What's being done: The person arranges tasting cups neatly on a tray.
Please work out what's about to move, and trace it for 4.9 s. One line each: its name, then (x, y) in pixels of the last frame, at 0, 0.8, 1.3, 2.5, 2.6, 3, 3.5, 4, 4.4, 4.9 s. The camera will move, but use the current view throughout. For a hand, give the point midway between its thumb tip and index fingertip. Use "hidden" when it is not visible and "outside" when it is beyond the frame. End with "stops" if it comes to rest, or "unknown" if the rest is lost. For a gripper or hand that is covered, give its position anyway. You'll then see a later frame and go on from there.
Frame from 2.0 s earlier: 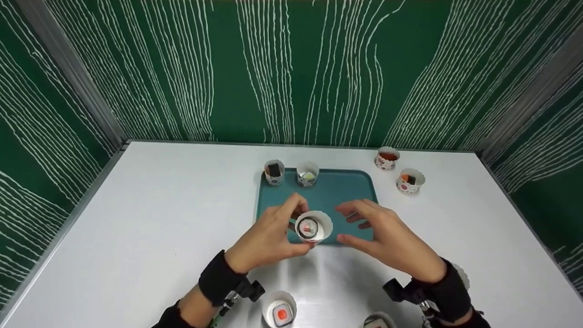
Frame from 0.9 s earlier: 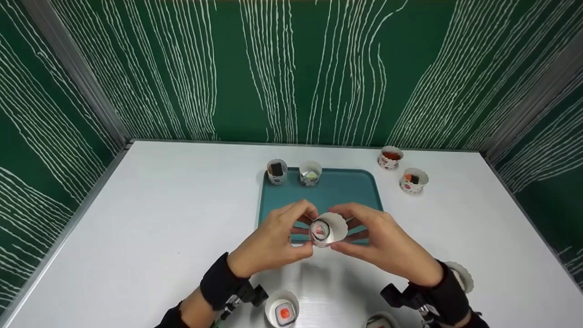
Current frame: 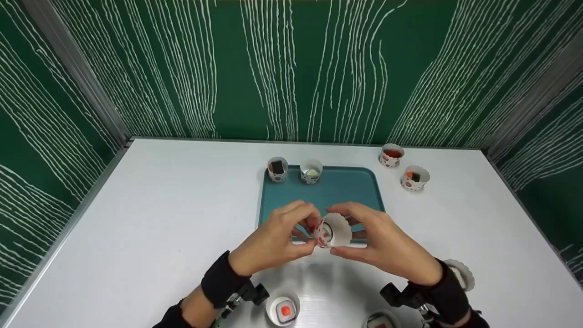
paper cup with round pink-centered sushi: (333, 231) (335, 234) (341, 219) (341, 174) stops
left hand: (329, 233) (331, 237) (318, 231) (306, 223) (306, 224) (307, 224) (307, 224) (310, 229) (313, 251) (298, 288)
right hand: (340, 229) (339, 233) (347, 219) (345, 171) (346, 168) (351, 164) (349, 162) (350, 164) (359, 165) (365, 185)

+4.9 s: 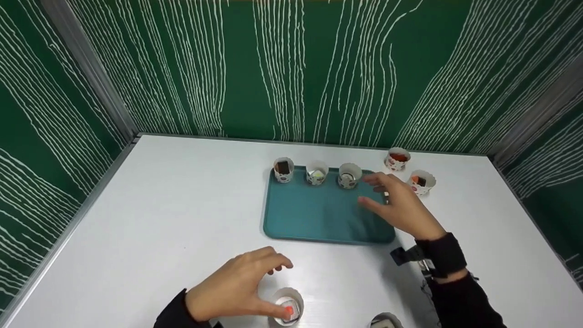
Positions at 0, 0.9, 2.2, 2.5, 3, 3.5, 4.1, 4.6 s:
paper cup with bright red-dotted sushi: (286, 307) (287, 308) (295, 243) (309, 219) (334, 206) (347, 210) (350, 212) (350, 216)
left hand: (302, 289) (301, 310) (307, 247) (322, 222) (345, 207) (356, 209) (352, 212) (352, 220)
right hand: (371, 189) (367, 205) (369, 205) (370, 205) (365, 206) (360, 207) (356, 209) (355, 213)

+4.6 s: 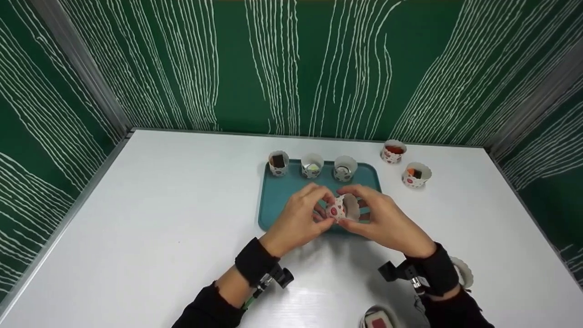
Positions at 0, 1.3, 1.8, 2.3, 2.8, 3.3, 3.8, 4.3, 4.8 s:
paper cup with bright red-dotted sushi: (344, 209) (371, 178) (365, 175) stops
left hand: (346, 212) (328, 196) (329, 197) (329, 197) (331, 199) (336, 207) (339, 210) stops
right hand: (349, 205) (376, 175) (372, 174) (371, 169) (375, 166) (377, 171) (375, 202) (377, 265) (378, 303)

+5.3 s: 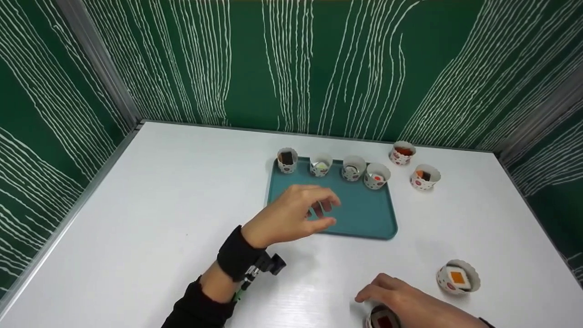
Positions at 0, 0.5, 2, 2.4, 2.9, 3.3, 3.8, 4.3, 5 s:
paper cup with dark red square sushi: (383, 318) (381, 311) (380, 264) (380, 258) (377, 258) (373, 255) (365, 244) (355, 241) (346, 240)
left hand: (349, 214) (350, 217) (367, 242) (374, 250) (377, 252) (375, 250) (375, 244) (376, 245) (364, 242)
right hand: (375, 320) (377, 316) (383, 262) (384, 253) (380, 253) (376, 250) (386, 245) (383, 251) (374, 259)

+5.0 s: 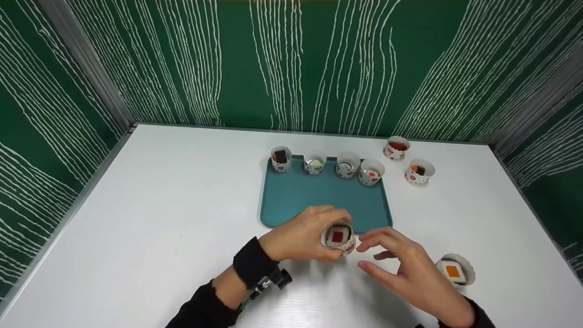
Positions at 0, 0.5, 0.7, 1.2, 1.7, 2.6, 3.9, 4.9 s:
paper cup with dark red square sushi: (339, 238) (314, 213) (303, 205) (291, 195) (288, 195) stops
left hand: (358, 239) (333, 216) (322, 206) (308, 196) (305, 196) (314, 190) (336, 207) (339, 213)
right hand: (368, 256) (368, 260) (367, 262) (368, 263) (367, 264) (372, 260) (398, 255) (452, 264)

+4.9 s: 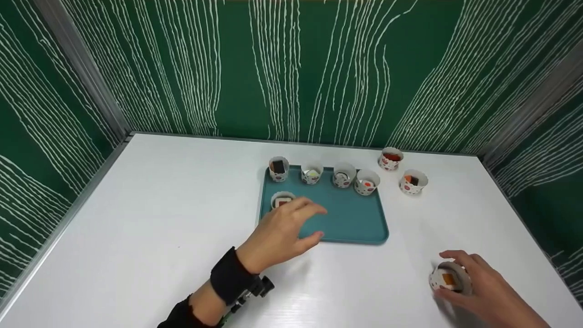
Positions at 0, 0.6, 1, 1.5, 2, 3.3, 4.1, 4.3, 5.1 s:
paper cup with orange square sushi: (449, 279) (448, 278) (442, 274) (428, 261) (404, 250) (340, 234) (325, 230) (322, 230) (331, 216)
right hand: (446, 273) (448, 279) (443, 273) (430, 260) (406, 248) (342, 232) (339, 232) (339, 233) (375, 221)

